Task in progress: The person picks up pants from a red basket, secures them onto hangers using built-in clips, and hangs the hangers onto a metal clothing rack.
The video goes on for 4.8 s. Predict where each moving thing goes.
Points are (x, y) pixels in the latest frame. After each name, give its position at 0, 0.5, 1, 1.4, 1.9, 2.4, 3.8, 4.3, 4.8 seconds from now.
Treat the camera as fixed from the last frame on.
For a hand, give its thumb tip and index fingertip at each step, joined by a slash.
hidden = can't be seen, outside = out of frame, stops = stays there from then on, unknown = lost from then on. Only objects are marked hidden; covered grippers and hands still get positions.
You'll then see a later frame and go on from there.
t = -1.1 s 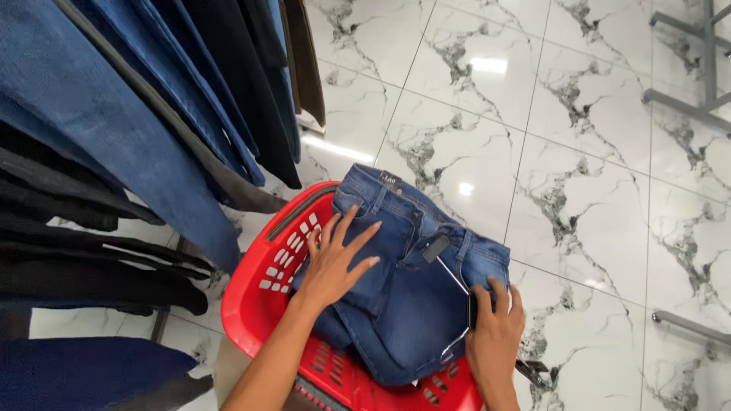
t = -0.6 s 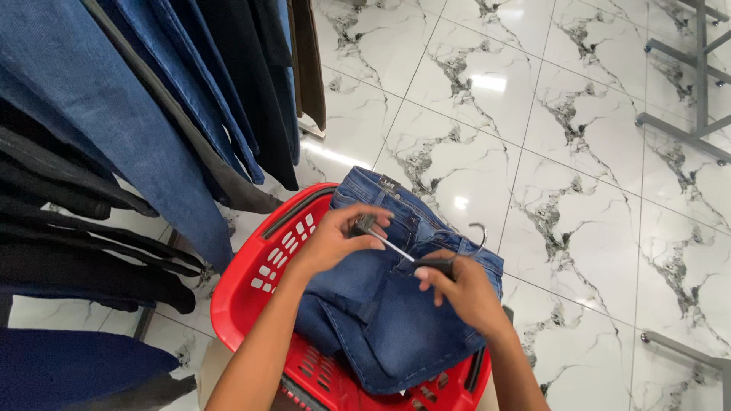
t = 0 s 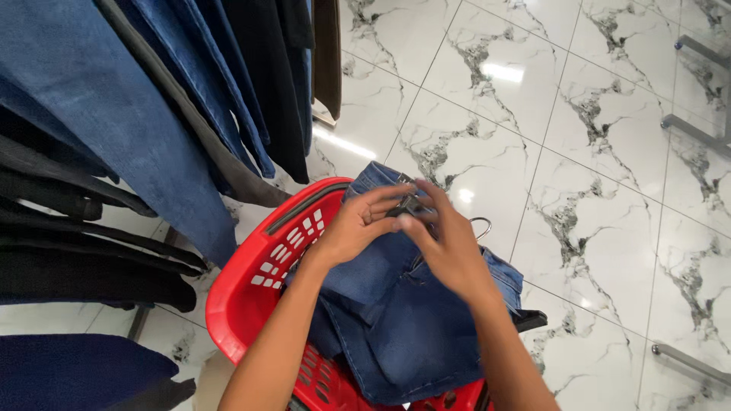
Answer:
metal hanger with black clips: (463, 256) (474, 237) (445, 233) (450, 225) (453, 230) (440, 211) (451, 218) (440, 218) (434, 220)
left hand: (404, 223)/(408, 183) (374, 203)/(359, 157) (370, 192)/(371, 196) (387, 245)/(389, 201) (372, 214)/(373, 204) (370, 213)/(373, 200) (372, 214)/(373, 202) (379, 226)/(379, 197) (358, 206)/(357, 188)
right hand: (402, 214)/(419, 180) (400, 216)/(424, 184) (391, 248)/(401, 179) (393, 225)/(399, 211) (393, 225)/(403, 198) (417, 187)/(416, 192) (385, 205)/(385, 190) (378, 221)/(377, 190) (477, 218)/(471, 231)

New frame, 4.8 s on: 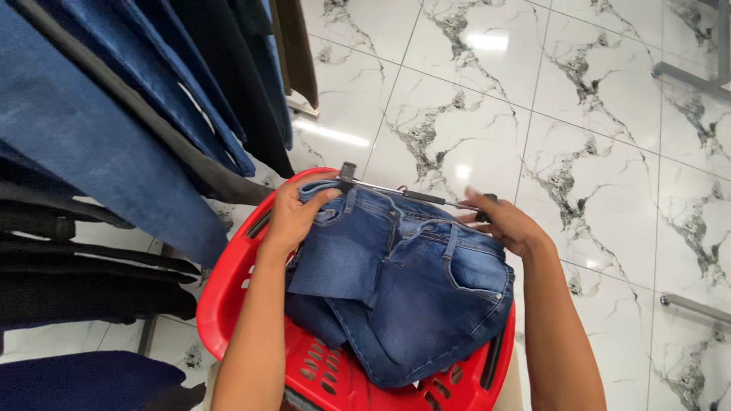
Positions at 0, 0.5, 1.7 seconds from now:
metal hanger with black clips: (420, 196) (411, 181) (409, 167)
left hand: (341, 192)/(338, 173) (313, 180)/(306, 168) (328, 174)/(298, 136)
right hand: (464, 189)/(462, 204) (486, 205)/(480, 180) (465, 194)/(488, 161)

